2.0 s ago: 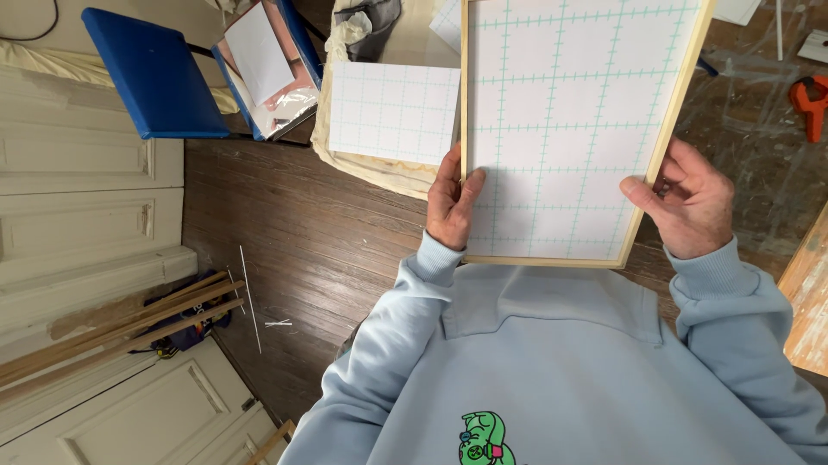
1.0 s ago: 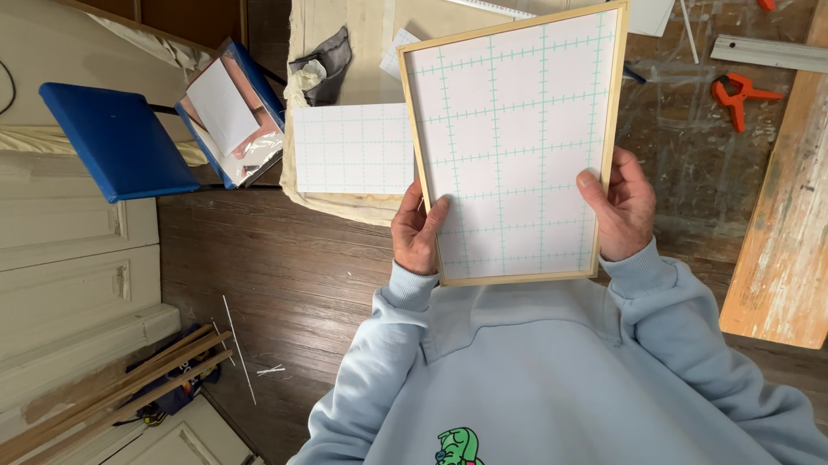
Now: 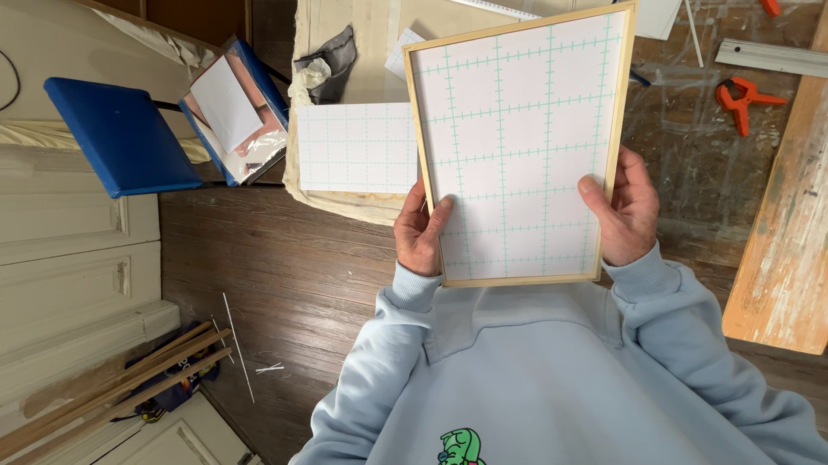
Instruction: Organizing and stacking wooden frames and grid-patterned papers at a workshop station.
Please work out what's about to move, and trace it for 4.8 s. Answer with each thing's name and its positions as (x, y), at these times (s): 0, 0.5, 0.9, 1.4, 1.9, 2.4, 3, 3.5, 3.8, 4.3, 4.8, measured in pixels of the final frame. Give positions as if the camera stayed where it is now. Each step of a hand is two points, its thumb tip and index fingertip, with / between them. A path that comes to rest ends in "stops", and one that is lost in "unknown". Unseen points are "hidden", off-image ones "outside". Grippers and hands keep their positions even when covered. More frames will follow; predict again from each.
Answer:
light wooden picture frame: (520, 152) (518, 151) (519, 152) (520, 151) (519, 152) (520, 151) (521, 151) (522, 152) (522, 152) (520, 152) (549, 172)
white grid-patterned sheet: (520, 152) (518, 151) (519, 152) (520, 151) (519, 152) (520, 151) (521, 151) (522, 152) (522, 152) (520, 152) (549, 172)
left hand: (446, 203)/(434, 174) (447, 205)/(434, 175) (446, 204)/(434, 174) (447, 204)/(436, 174) (451, 207)/(434, 172) (455, 209)/(435, 170) (455, 209)/(435, 170) (455, 211)/(436, 171) (454, 212)/(437, 173) (438, 209)/(431, 173) (479, 205)/(470, 177)
right hand: (586, 180)/(598, 146) (584, 180)/(596, 145) (584, 181)/(597, 146) (583, 181)/(596, 145) (576, 187)/(598, 144) (578, 186)/(598, 142) (579, 187)/(599, 144) (581, 187)/(600, 142) (579, 188)/(600, 142) (600, 180)/(602, 144) (597, 193)/(613, 149)

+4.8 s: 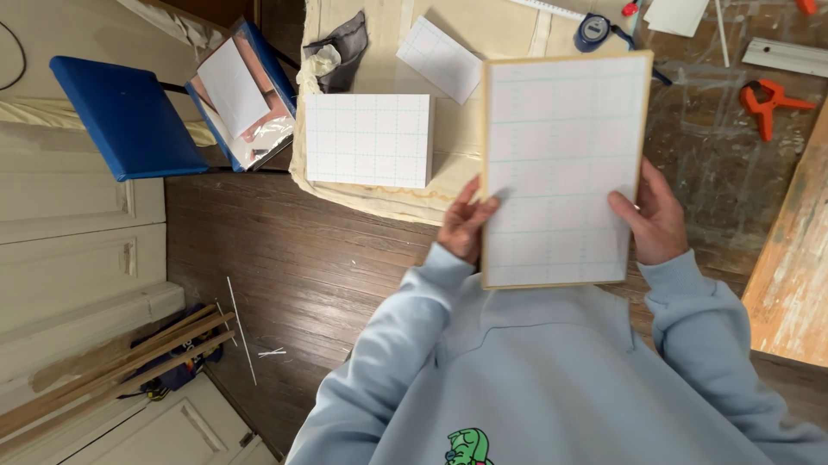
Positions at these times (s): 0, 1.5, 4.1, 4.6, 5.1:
light wooden picture frame: (563, 172) (595, 167) hidden hidden hidden
white grid-patterned sheet: (563, 172) (731, 255) hidden hidden hidden
left hand: (488, 204)/(480, 174) (553, 167)/(552, 155) unknown
right hand: (611, 196)/(631, 150) (769, 287)/(784, 276) unknown

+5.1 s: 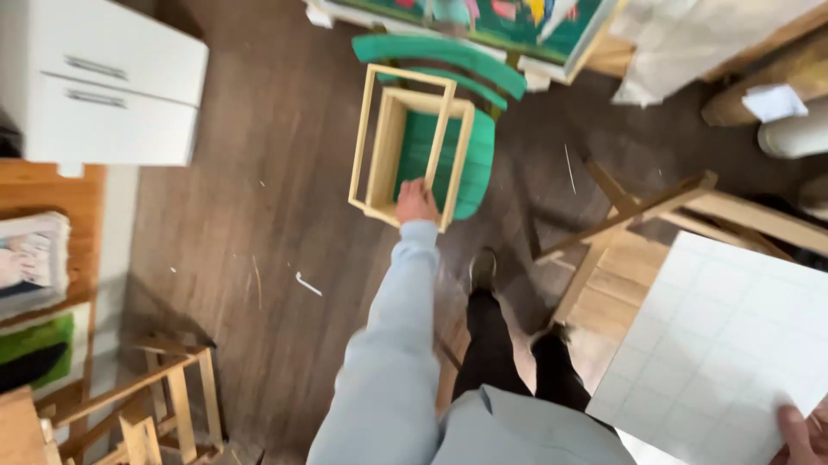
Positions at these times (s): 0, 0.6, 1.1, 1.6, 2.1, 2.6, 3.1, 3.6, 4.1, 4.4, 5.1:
white grid-patterned sheet: hidden (663, 284) (757, 364) (793, 422) (772, 412) (763, 422) (764, 415) outside (765, 459) (749, 444) (763, 425)
light wooden picture frame: (402, 142) (564, 232) (772, 376) (816, 449) outside outside outside outside outside outside outside
left hand: (427, 194)/(422, 186) (477, 258)/(481, 222) (591, 317)/(610, 285) (615, 349)/(641, 317) (593, 344)/(622, 318) (603, 379)/(632, 339) (608, 372)/(630, 340) (604, 384)/(628, 359) (600, 379)/(622, 353) (597, 380)/(620, 353) (602, 377)/(622, 344)

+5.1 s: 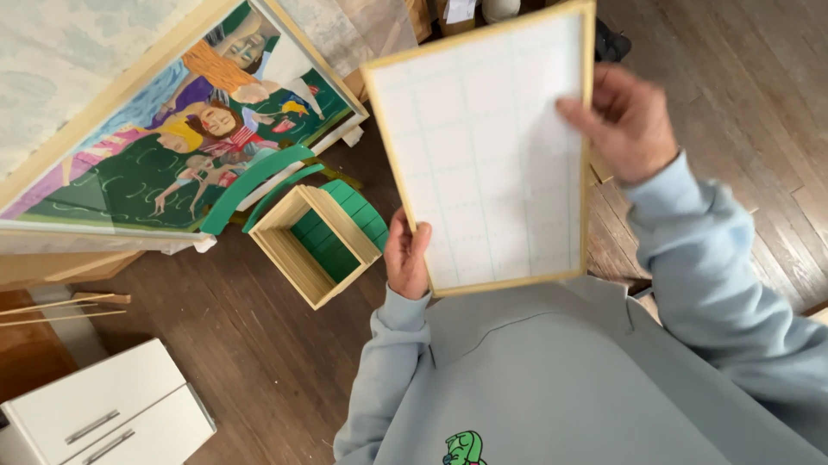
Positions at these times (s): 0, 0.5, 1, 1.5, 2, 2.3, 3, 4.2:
white grid-patterned sheet: (489, 155) (446, 133) (487, 151) (501, 159) (516, 159) (486, 127) (471, 123) (498, 164)
light wooden picture frame: (489, 155) (446, 133) (487, 151) (501, 159) (516, 159) (486, 127) (471, 123) (498, 160)
left hand: (424, 227)/(419, 201) (396, 209)/(391, 180) (426, 233)/(420, 206) (435, 239)/(431, 213) (440, 232)/(435, 204) (418, 213)/(410, 185) (406, 196)/(394, 166) (423, 238)/(432, 217)
right hand: (563, 111)/(563, 95) (550, 202)/(549, 177) (562, 123)/(562, 104) (575, 67)/(574, 51) (589, 41)/(597, 21) (543, 137)/(550, 116) (545, 210)/(550, 180) (590, 207)/(548, 186)

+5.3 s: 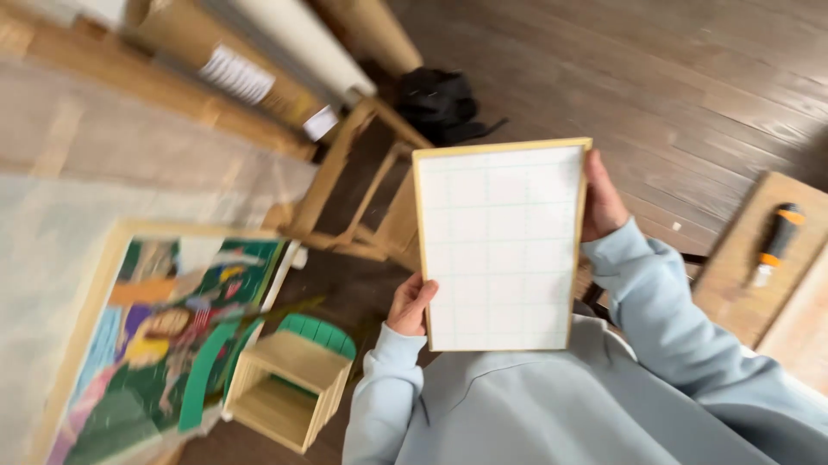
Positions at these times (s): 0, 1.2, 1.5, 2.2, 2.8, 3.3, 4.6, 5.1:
white grid-patterned sheet: (499, 248) outside outside outside outside outside stops
light wooden picture frame: (499, 245) outside outside outside outside outside outside outside
left hand: (434, 283)/(445, 268) outside outside outside outside outside outside outside
right hand: (599, 156)/(551, 156) outside outside outside outside outside outside outside

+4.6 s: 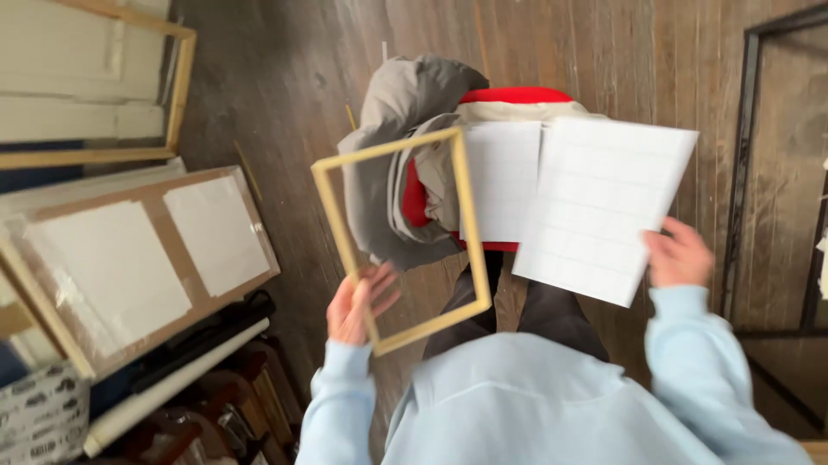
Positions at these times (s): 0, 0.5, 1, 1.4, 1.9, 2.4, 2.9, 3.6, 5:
light wooden picture frame: (404, 239) (556, 215) (590, 232) (578, 234) (582, 256) (407, 293) (424, 262) (374, 253) outside
white grid-patterned sheet: (602, 209) (574, 245) (604, 267) (605, 301) (584, 262) (406, 292) (428, 263) (516, 195) (504, 178)
left hand: (363, 282)/(374, 268) (466, 262)/(480, 241) (485, 278)/(499, 253) (480, 286)/(498, 267) (471, 291)/(491, 268) (376, 347)/(383, 326) (412, 321)/(412, 306) (372, 314)/(372, 297) (490, 235)/(475, 231)
right hand: (643, 236)/(656, 220) (661, 270)/(675, 231) (693, 297)/(711, 256) (686, 327)/(742, 294) (722, 337)/(738, 279) (475, 312)/(486, 260) (475, 269)/(488, 237) (550, 211)/(558, 203) outside

